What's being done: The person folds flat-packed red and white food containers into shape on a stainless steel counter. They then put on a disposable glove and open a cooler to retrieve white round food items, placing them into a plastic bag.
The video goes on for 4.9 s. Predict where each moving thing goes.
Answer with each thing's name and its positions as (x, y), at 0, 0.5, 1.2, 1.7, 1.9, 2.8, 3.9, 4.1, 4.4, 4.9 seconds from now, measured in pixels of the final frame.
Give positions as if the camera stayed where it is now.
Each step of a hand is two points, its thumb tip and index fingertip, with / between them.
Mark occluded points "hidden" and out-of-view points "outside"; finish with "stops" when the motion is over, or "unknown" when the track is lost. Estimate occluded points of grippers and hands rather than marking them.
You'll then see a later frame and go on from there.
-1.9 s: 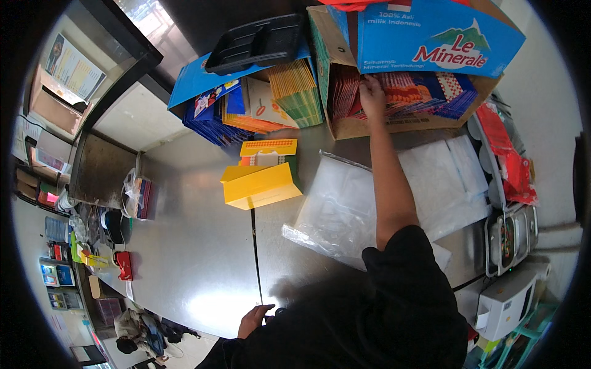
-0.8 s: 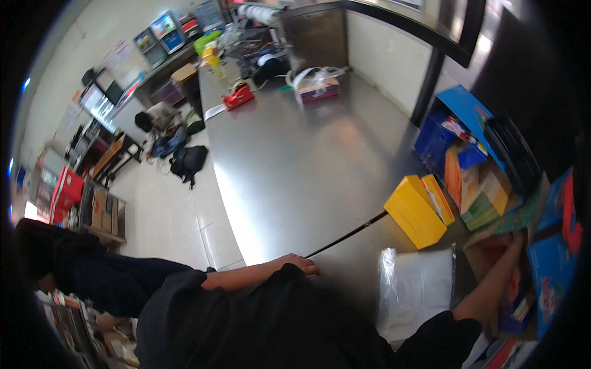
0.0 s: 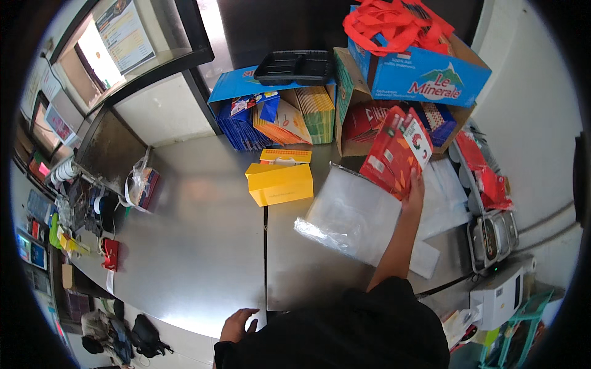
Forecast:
stack of flat red food boxes: (397, 152) (213, 252) outside outside outside hidden hidden hidden hidden hidden
left hand: (257, 321)/(257, 310) (148, 258)/(165, 232) (209, 287)/(214, 276) outside/(242, 368) outside outside unknown
right hand: (414, 169)/(412, 162) (239, 265)/(246, 239) outside/(291, 368) outside outside outside unknown

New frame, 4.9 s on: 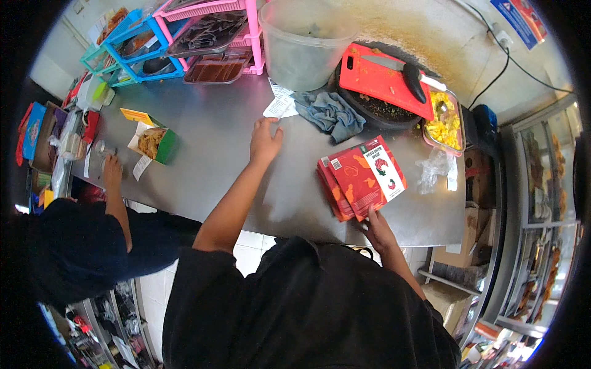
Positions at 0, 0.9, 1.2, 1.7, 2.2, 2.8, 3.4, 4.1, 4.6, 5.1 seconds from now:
stack of flat red food boxes: (362, 178) (366, 179) (363, 177) (369, 177) (372, 167) stops
blue-grey cloth: (330, 113) (333, 114) (331, 116) (328, 100) stops
red and white food box: hidden hidden hidden hidden (381, 156) (322, 177) (241, 168) (229, 134) (216, 96) (216, 96)
red and white food box: hidden hidden hidden hidden hidden hidden hidden hidden (374, 168) (294, 151)
left hand: (283, 129)/(275, 119) (334, 136)/(326, 113) (327, 129)/(324, 111) (329, 104)/(318, 91) (360, 193)/(368, 172) (274, 203)/(292, 190) (233, 179)/(233, 157) (201, 141)/(204, 129) (204, 117)/(201, 111) (296, 180)/(262, 127)
right hand: (367, 208)/(361, 202) (380, 195)/(394, 181) (377, 195)/(394, 181) (386, 194)/(404, 183) (434, 158)/(399, 148) (332, 176)/(325, 155) (243, 217)/(239, 198) (266, 167)/(263, 149) (375, 203)/(375, 180) (346, 157)/(336, 150)

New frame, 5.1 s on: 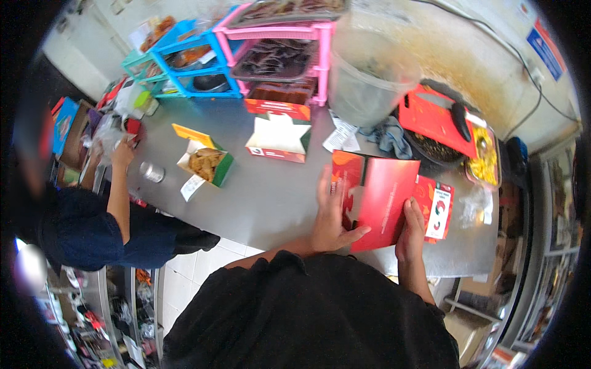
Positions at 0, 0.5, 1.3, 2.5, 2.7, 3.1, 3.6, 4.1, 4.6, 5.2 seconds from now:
red and white food box: (374, 200) (332, 207) (288, 198) (258, 156) stops
red and white food box: hidden hidden hidden (428, 205) (386, 204) (326, 205) (332, 213) (287, 239) (238, 196) (241, 199)
red and white food box: hidden hidden hidden hidden hidden hidden hidden hidden (425, 207) (351, 218)
left hand: (370, 224)/(343, 174) (324, 225)/(319, 209) (262, 208)/(249, 185) (363, 204)/(362, 186) (370, 201)/(374, 204) (314, 189)/(310, 193) (315, 215)/(310, 183) (254, 240)/(250, 226) (210, 191)/(197, 182) (316, 210)/(338, 189)
right hand: (411, 203)/(401, 195) (362, 208)/(358, 193) (291, 221)/(295, 209) (448, 218)/(454, 206) (416, 195)/(429, 185) (352, 244)/(344, 226) (326, 257)/(321, 251) (314, 241)/(311, 231) (411, 237)/(417, 204) (380, 206)/(364, 197)

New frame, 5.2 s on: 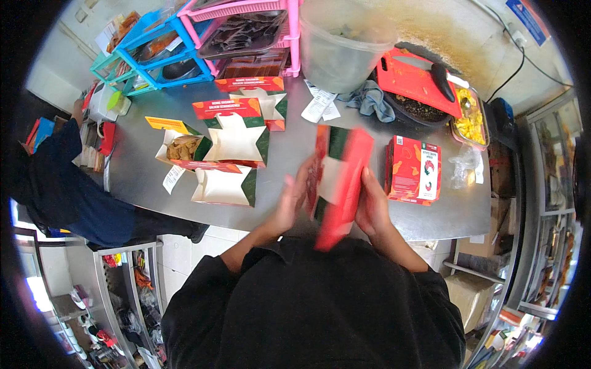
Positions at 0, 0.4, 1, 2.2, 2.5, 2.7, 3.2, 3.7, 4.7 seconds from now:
red and white food box: (339, 184) (326, 187) (309, 177) (316, 113) stops
red and white food box: hidden hidden hidden (393, 174) (362, 177) (346, 178) (310, 186) (305, 167) (291, 127)
left hand: (301, 180)/(322, 157) (312, 201)/(308, 164) (304, 192)/(310, 152) (382, 195)/(361, 141) (349, 200)/(335, 141) (326, 202)/(331, 143) (308, 205)/(320, 187) (277, 195)/(293, 178) (377, 201)/(357, 163)
right hand: (369, 170)/(350, 163) (344, 183)/(344, 163) (321, 229)/(311, 221) (414, 189)/(403, 173) (405, 179)/(415, 163) (354, 219)/(349, 196) (322, 237)/(317, 231) (353, 201)/(354, 178) (389, 192)/(396, 172)

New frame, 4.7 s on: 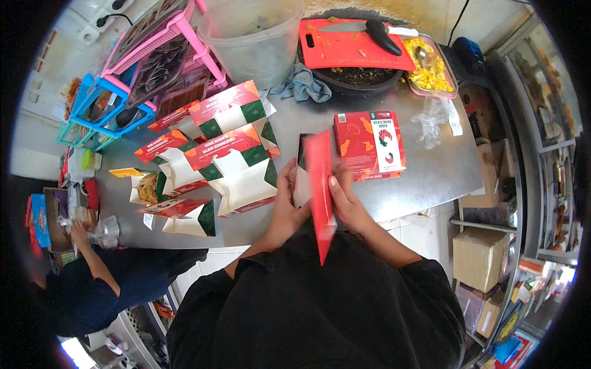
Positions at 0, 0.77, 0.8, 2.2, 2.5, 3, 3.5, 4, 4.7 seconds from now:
red and white food box: (317, 189) (298, 184) (299, 183) (234, 195) stops
red and white food box: hidden hidden hidden (371, 145) (385, 127) (348, 160) (357, 164) (314, 136) (306, 149)
left hand: (315, 197)/(292, 158) (279, 188)/(238, 146) (277, 190)/(235, 152) (220, 225)/(201, 225) (315, 194)/(298, 163) (344, 174)/(331, 154) (327, 160)/(335, 126) (308, 173)/(255, 153) (266, 170)/(258, 150)
right hand: (332, 180)/(340, 155) (344, 230)/(332, 226) (342, 232)/(332, 228) (378, 174)/(373, 149) (401, 153)/(400, 140) (381, 155)/(376, 143) (359, 228)/(344, 201) (340, 211)/(338, 205) (360, 180)/(358, 152)

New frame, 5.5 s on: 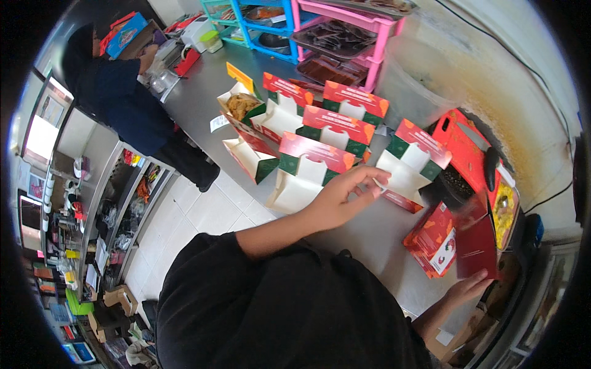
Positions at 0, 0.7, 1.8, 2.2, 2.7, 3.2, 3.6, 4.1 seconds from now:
red and white food box: (476, 235) (375, 202) (387, 229) (385, 208) (377, 209) stops
red and white food box: hidden hidden hidden (438, 237) (488, 265) (427, 240) (369, 260) (278, 271)
left hand: (379, 198)/(384, 172) (373, 175)/(362, 171) (354, 221)/(365, 219) (362, 207)/(361, 203) (394, 272)/(414, 244) (390, 252)/(401, 246) (356, 261)/(350, 238) (290, 258)/(290, 240)
right hand: (482, 268)/(487, 258) (374, 256)/(372, 229) (389, 244)/(399, 238) (422, 257)/(437, 238) (472, 297)/(480, 290) (433, 274)/(428, 248) (409, 278)/(380, 267) (323, 258)/(303, 252)

